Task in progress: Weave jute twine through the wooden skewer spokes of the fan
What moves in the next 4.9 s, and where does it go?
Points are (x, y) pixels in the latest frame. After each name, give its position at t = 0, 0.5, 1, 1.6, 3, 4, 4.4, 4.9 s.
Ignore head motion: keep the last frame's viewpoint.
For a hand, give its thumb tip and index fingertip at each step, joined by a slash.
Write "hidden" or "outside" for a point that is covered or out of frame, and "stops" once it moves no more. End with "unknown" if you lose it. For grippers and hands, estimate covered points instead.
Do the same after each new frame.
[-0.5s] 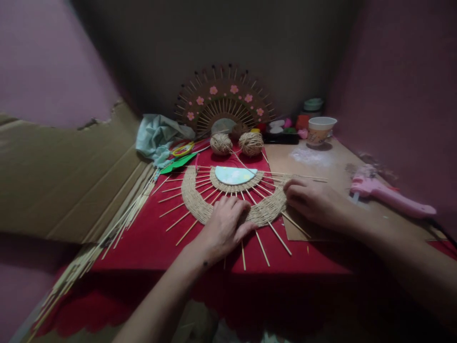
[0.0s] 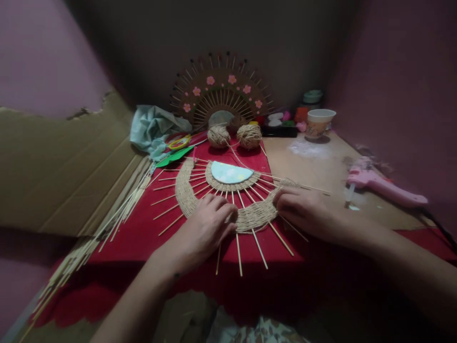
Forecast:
strand of jute twine: (273, 189) (292, 205) (296, 232) (302, 226) (297, 190) (299, 168) (289, 117) (333, 72)
left hand: (238, 222)/(239, 218) (263, 221)/(265, 222) (261, 224)/(267, 223) (277, 225)/(275, 222) (278, 215)/(280, 218) (288, 206)/(292, 206) (286, 208)/(293, 207) (221, 152)/(227, 136)
right hand: (280, 210)/(282, 216) (297, 213)/(300, 222) (306, 227)/(311, 241) (310, 221)/(312, 233) (304, 189)/(305, 195) (309, 181)/(296, 173) (292, 137)/(287, 105) (332, 111)/(337, 57)

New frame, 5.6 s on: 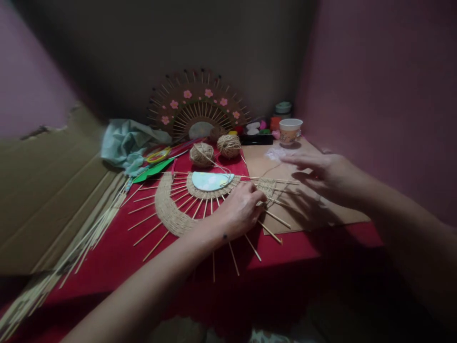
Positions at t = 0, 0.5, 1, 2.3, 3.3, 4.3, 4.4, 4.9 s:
strand of jute twine: (287, 177) (273, 176) (280, 169) (301, 190) (302, 214) (301, 211) (300, 206) (279, 187)
left hand: (263, 206)/(265, 204) (262, 200)/(266, 202) (268, 205)/(266, 196) (233, 169)/(236, 150) (270, 216)/(274, 222) (271, 215)/(274, 223) (271, 216)/(274, 222) (260, 210)/(269, 206)
right hand: (294, 175)/(280, 162) (281, 188)/(270, 189) (284, 183)/(282, 187) (303, 209)/(306, 222) (312, 212)/(311, 219) (314, 206)/(312, 215) (307, 195)/(307, 201) (285, 183)/(283, 187)

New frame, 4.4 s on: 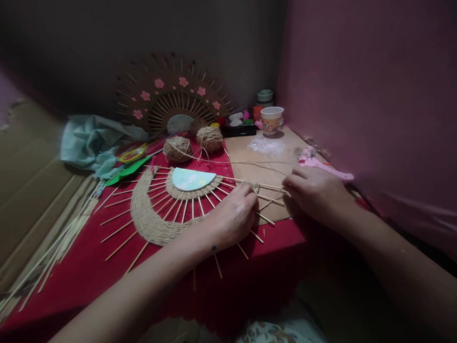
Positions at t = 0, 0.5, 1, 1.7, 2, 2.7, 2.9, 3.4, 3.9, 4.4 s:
woven skewer fan with pale blue center: (193, 202) (193, 203) (192, 202) (189, 195) (189, 193) (189, 195) stops
strand of jute twine: (281, 195) (261, 179) (262, 166) (265, 170) (270, 177) (270, 187) (266, 187) (254, 188) (241, 180) (239, 189)
left hand: (252, 209)/(256, 214) (240, 204)/(250, 198) (257, 185)/(258, 185) (249, 172)/(254, 172) (246, 167)/(251, 168) (248, 173)/(250, 174) (247, 174)/(251, 175) (257, 192)/(258, 197) (239, 185)/(241, 190) (241, 189)/(240, 196)
right hand: (287, 184)/(287, 190) (267, 174)/(265, 178) (267, 176)/(264, 176) (269, 173)/(267, 176) (276, 176)/(275, 180) (278, 182)/(279, 188) (273, 185)/(278, 192) (265, 192)/(256, 194) (255, 174)/(251, 177) (248, 173)/(250, 178)

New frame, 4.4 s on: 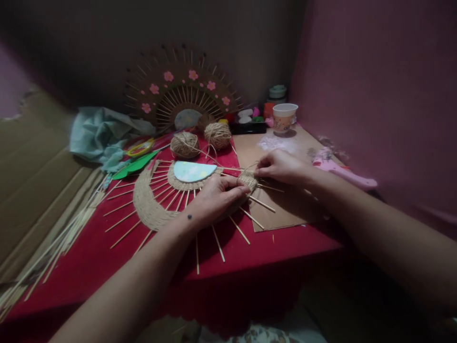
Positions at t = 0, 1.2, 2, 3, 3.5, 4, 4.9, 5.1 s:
strand of jute twine: (248, 190) (266, 203) (273, 199) (230, 199) (222, 207) (218, 222) (242, 238) (247, 242)
left hand: (251, 190)/(249, 198) (268, 214)/(275, 217) (282, 211)/(288, 214) (242, 206)/(243, 207) (231, 214)/(239, 215) (233, 226)/(240, 227) (239, 252)/(249, 245) (249, 258)/(258, 254)
right hand: (258, 173)/(260, 178) (256, 175)/(256, 176) (259, 185)/(255, 177) (257, 185)/(254, 177) (256, 182)/(252, 176) (251, 195)/(244, 197) (244, 214)/(243, 219) (245, 216)/(246, 220)

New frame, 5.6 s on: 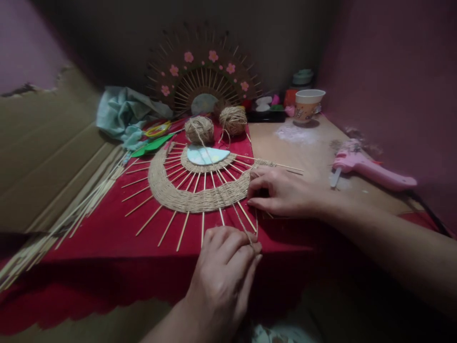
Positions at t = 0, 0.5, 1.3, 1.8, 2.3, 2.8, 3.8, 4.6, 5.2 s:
ball of jute twine: (199, 131) (199, 131) (199, 131) (199, 131) (199, 131) (199, 131) (199, 131) (213, 135) (213, 136)
strand of jute twine: (254, 240) (242, 235) (209, 191) (202, 194) (190, 195) (190, 198) (191, 223) (203, 247) (201, 252)
left hand: (255, 254)/(268, 254) (241, 246)/(250, 248) (210, 205)/(214, 207) (203, 205)/(205, 206) (193, 209)/(196, 210) (194, 211)/(197, 212) (192, 225)/(195, 230) (195, 261)/(198, 268) (190, 262)/(194, 265)
right hand: (251, 202)/(254, 206) (243, 206)/(250, 211) (277, 167)/(272, 166) (279, 162)/(272, 165) (247, 184)/(242, 186) (220, 209)/(216, 213) (217, 212)/(216, 213) (216, 214)/(215, 213) (216, 213)/(212, 214)

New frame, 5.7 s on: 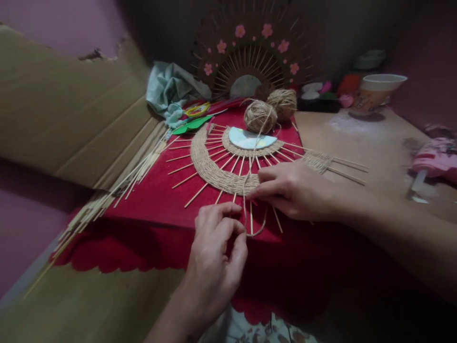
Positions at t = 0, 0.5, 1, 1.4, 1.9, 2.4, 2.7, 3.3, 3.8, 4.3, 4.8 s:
woven skewer fan with pale blue center: (251, 162) (250, 164) (249, 163) (249, 162) (249, 160) (240, 160) (245, 162) stops
strand of jute twine: (251, 234) (246, 226) (232, 202) (228, 196) (215, 190) (207, 195) (204, 200) (205, 209) (206, 221) (211, 191) (209, 187)
left hand: (238, 233)/(246, 237) (239, 233)/(246, 240) (220, 199)/(224, 205) (218, 192)/(222, 199) (207, 183)/(209, 186) (195, 194)/(198, 199) (196, 204)/(199, 210) (199, 216)/(201, 223) (198, 221)/(203, 229) (199, 190)/(204, 193) (200, 179)/(201, 185)
right hand: (260, 196)/(251, 202) (252, 211)/(253, 212) (265, 200)/(252, 207) (273, 194)/(255, 193) (272, 197)/(252, 198) (233, 189)/(229, 198) (224, 195)/(222, 200) (223, 197)/(223, 199) (224, 195)/(222, 198) (226, 184)/(222, 190) (228, 193)/(219, 198)

